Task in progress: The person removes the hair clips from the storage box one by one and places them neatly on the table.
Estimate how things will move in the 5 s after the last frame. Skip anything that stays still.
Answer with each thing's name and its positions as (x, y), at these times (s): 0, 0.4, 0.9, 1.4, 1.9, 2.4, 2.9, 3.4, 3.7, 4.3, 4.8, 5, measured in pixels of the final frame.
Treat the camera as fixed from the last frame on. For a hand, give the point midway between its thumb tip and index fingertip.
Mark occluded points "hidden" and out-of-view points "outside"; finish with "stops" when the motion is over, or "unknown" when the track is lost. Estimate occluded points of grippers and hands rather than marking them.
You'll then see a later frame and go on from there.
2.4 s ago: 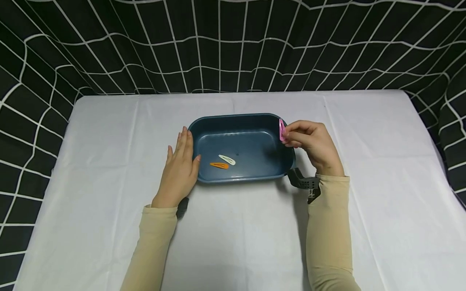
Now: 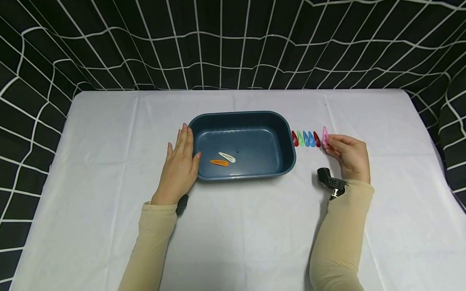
right hand: (327, 138) (327, 139) (327, 141) (326, 142) (326, 143) (327, 142) (328, 140) (327, 137) (321, 133) (290, 123) (262, 124) (253, 127)

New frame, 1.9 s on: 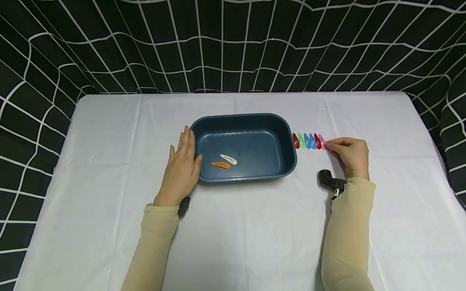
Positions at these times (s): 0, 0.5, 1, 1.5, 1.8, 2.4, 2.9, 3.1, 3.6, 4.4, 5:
right hand: (327, 145) (328, 143) (329, 142) (328, 139) (322, 135) (290, 125) (263, 126) (254, 129) (242, 140) (241, 155) (240, 157)

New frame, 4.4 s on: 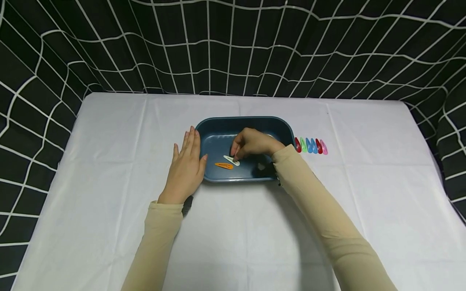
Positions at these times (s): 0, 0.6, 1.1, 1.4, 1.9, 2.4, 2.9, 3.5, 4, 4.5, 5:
white hair clip: (232, 160) (232, 160) (232, 160) (230, 153) (230, 153) (230, 148) (237, 141) (252, 135) (266, 131) (278, 131) (292, 130)
right hand: (244, 156) (243, 159) (243, 158) (243, 154) (242, 153) (243, 149) (249, 143) (261, 138) (273, 135) (284, 135) (297, 134)

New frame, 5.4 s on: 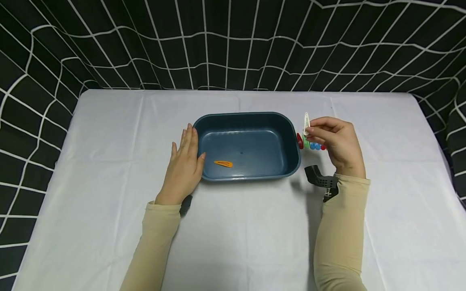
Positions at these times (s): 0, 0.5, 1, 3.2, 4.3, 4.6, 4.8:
white hair clip: (307, 124) (323, 124) (336, 126) (334, 145) stops
right hand: (311, 129) (325, 128) (336, 130) (336, 145) stops

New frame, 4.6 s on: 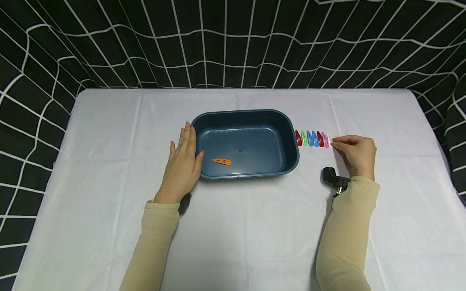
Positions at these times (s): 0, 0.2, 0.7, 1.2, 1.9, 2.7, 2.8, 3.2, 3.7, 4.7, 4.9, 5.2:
right hand: (332, 142) (333, 141) (335, 137) (330, 130) (312, 127) (286, 133) (284, 134) (266, 138) (244, 144) (233, 156) (233, 159) (234, 161)

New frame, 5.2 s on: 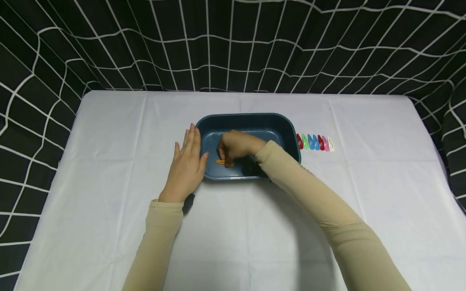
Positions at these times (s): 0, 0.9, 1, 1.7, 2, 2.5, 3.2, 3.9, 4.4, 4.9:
orange hair clip: (225, 163) (230, 153) (231, 151) (249, 142) (259, 139) (277, 139) (300, 134) (328, 133) (342, 136) (345, 139)
right hand: (237, 163) (241, 153) (243, 151) (260, 142) (268, 141) (284, 141) (303, 137) (330, 135) (342, 138) (345, 141)

